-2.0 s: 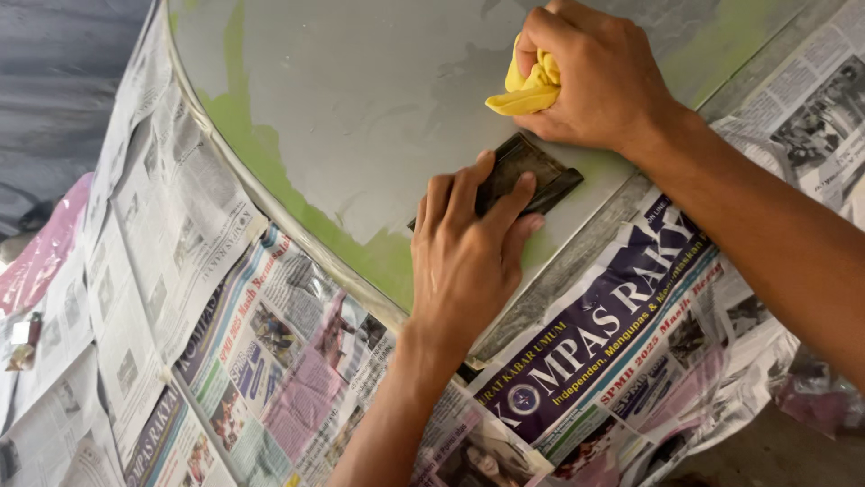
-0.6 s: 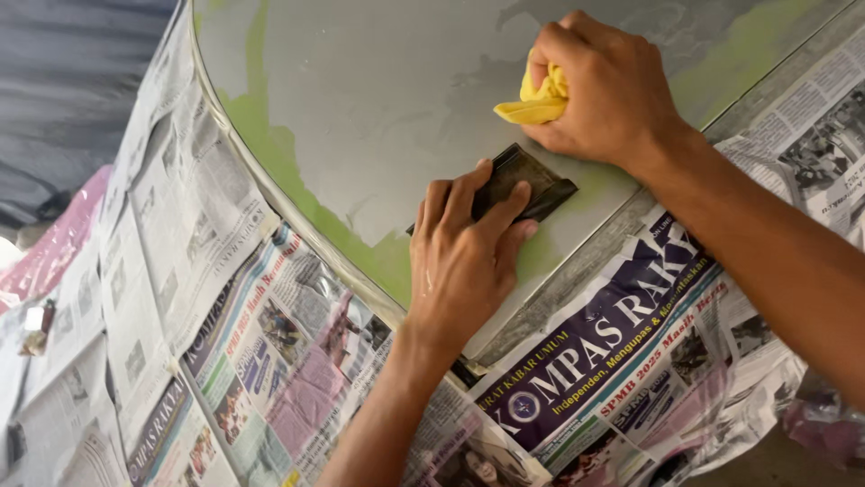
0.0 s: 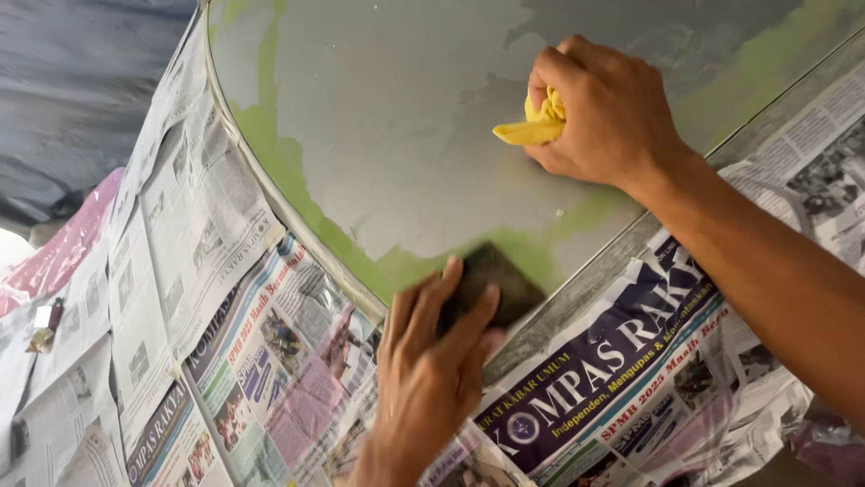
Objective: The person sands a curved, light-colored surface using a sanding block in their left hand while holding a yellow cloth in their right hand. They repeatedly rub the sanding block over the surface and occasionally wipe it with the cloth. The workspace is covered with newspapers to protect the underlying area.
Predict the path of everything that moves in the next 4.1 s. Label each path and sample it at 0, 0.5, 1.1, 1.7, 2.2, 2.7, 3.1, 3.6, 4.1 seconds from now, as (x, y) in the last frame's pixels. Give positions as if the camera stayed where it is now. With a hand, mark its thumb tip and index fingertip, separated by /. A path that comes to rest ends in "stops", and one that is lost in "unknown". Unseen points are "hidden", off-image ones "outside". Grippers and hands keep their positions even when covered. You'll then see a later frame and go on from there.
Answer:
dark rectangular sanding block: (466, 300) (461, 251) (443, 264) (430, 301) (441, 257) (439, 294) (436, 310) (453, 229) (475, 248)
yellow cloth: (537, 120) (545, 121) (533, 118) (535, 115) (527, 115) (532, 111) (523, 124) (513, 121) (519, 110)
left hand: (495, 323)/(488, 280) (489, 283)/(479, 243) (476, 298)/(470, 258) (464, 322)/(456, 279) (473, 295)/(466, 252) (471, 327)/(460, 279) (470, 336)/(462, 289) (489, 273)/(481, 225) (523, 275)/(510, 229)
right hand: (524, 135)/(547, 105) (526, 139)/(550, 105) (523, 142)/(545, 107) (514, 129)/(543, 94) (514, 135)/(534, 98) (511, 142)/(530, 96) (509, 152)/(526, 107) (510, 148)/(521, 104) (500, 140)/(522, 95)

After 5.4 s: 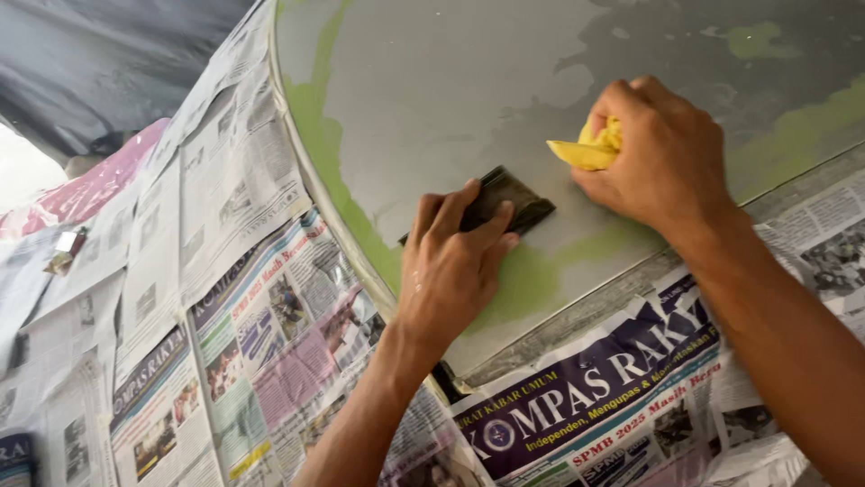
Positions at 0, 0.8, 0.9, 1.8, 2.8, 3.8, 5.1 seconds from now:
dark rectangular sanding block: (481, 221) (514, 227) (493, 288) (515, 233) (499, 301) (494, 272) (470, 207)
left hand: (507, 249)/(504, 214) (539, 263)/(541, 225) (525, 313)/(529, 270) (539, 266)/(538, 230) (522, 317)/(530, 279) (516, 298)/(529, 258) (494, 225)/(498, 198)

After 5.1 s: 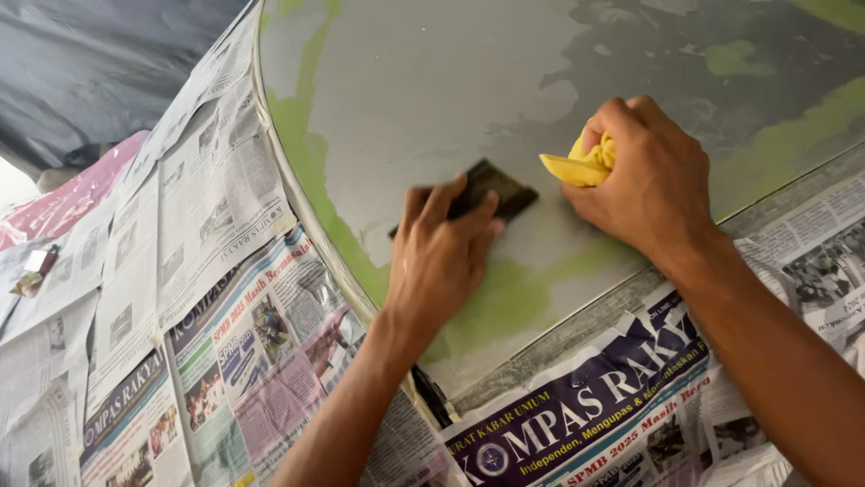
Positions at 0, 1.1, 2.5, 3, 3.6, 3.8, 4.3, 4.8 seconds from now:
dark rectangular sanding block: (465, 211) (459, 140) (483, 308) (420, 253) (458, 279) (452, 305) (440, 246) (469, 288)
yellow cloth: (582, 161) (533, 70) stops
left hand: (490, 230)/(493, 202) (496, 148)/(487, 123) (399, 175)/(398, 151) (349, 164)/(341, 134) (350, 168)/(345, 137) stops
right hand: (565, 166)/(595, 141) (548, 459)/(509, 359) (455, 342)/(471, 269) (408, 290)/(408, 234) (446, 324)/(438, 251) (430, 331)/(421, 254) (431, 285)/(430, 226) (452, 317)/(445, 253)

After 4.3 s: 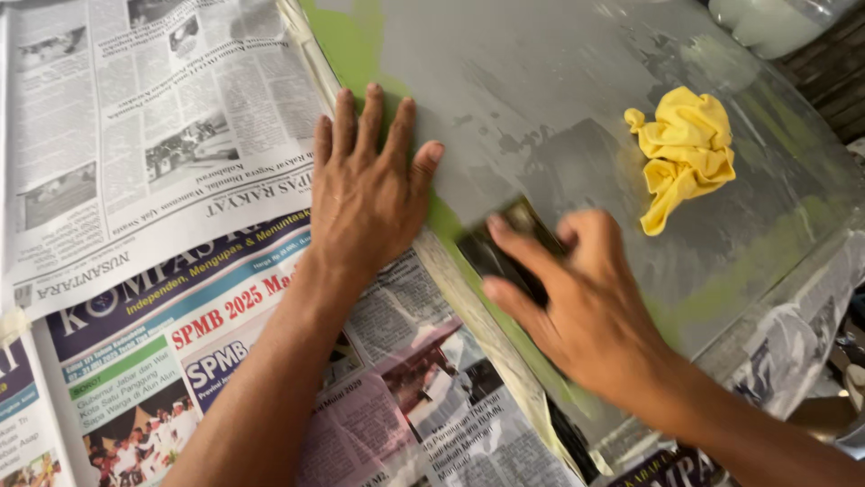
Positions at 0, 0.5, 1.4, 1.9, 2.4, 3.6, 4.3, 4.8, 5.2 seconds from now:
dark rectangular sanding block: (530, 273) (579, 328) (513, 235) (573, 312) (530, 242) (567, 322) (576, 328) (518, 275) (537, 247)
right hand: (507, 313)/(513, 247) (542, 354)/(539, 283) (494, 275)/(499, 220) (535, 341)/(537, 272) (506, 284)/(516, 229) (522, 344)/(530, 278) (526, 355)/(537, 289) (490, 317)/(505, 259) (505, 288)/(520, 236)

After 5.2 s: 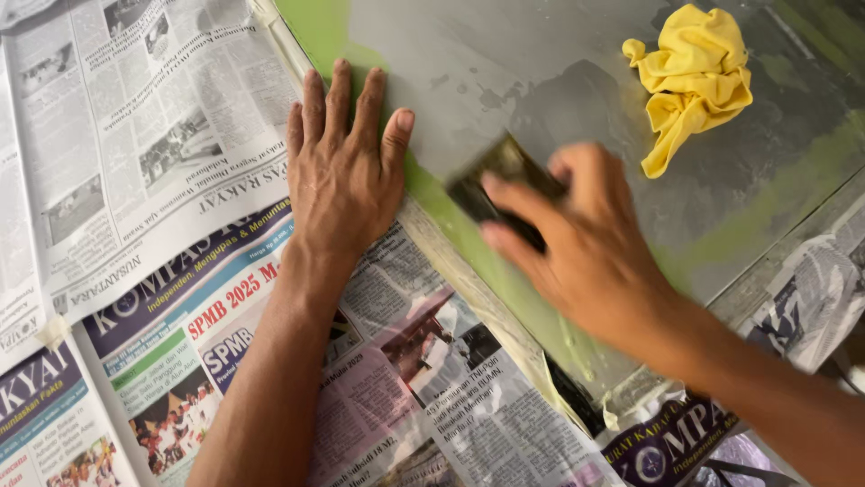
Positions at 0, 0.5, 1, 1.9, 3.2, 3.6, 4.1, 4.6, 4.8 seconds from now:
dark rectangular sanding block: (523, 208) (571, 262) (538, 179) (539, 243) (516, 134) (505, 137) (496, 134) (493, 138) (487, 139)
left hand: (406, 115)/(372, 71) (403, 114)/(365, 70) (403, 117)/(365, 73) (401, 115)/(360, 71) (540, 322)/(458, 199) (594, 430)/(558, 320) (583, 459)/(559, 329) (569, 411)/(561, 321) (548, 432)/(546, 376)
right hand: (495, 253)/(505, 199) (529, 290)/(538, 234) (515, 228)/(527, 179) (512, 287)/(523, 237) (484, 151)/(495, 100) (477, 159)/(491, 105) (474, 165)/(488, 106) (465, 173)/(486, 108) (460, 174)/(486, 107)

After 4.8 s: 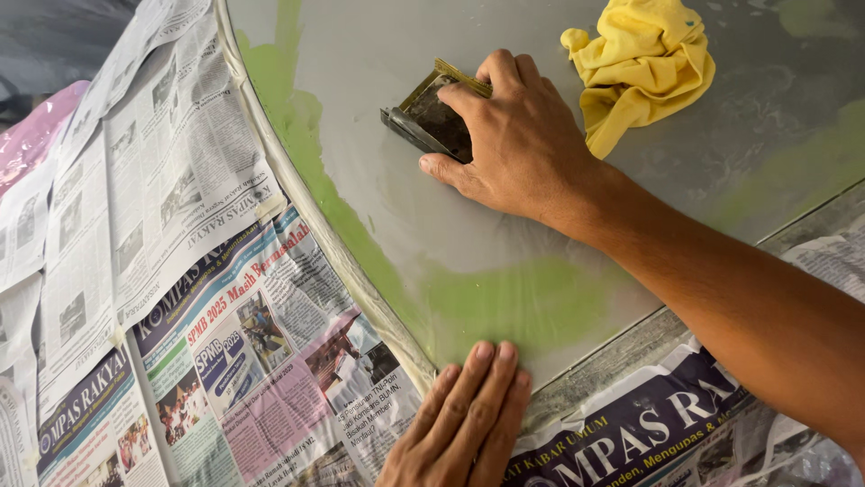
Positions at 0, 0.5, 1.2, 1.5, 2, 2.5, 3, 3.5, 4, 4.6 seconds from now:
dark rectangular sanding block: (454, 127) (491, 199) (494, 282) (484, 297) (513, 316) (533, 289) (545, 283) (529, 303) (569, 255) (586, 250)
left hand: (510, 427)/(520, 370) (476, 269)/(425, 90) (507, 335)/(507, 269) (511, 348)/(505, 292) (544, 361)/(546, 309) (562, 338)/(560, 285) (578, 329)/(574, 277) (563, 348)/(561, 297) (593, 311)/(591, 261) (610, 306)/(611, 257)
right hand: (431, 168)/(448, 95) (500, 230)/(470, 166) (471, 75)/(501, 70) (455, 119)/(481, 82) (455, 128)/(477, 88) (451, 119)/(478, 83) (451, 121)/(476, 87) (452, 117)/(471, 84) (453, 114)/(478, 81) (455, 107)/(479, 74)

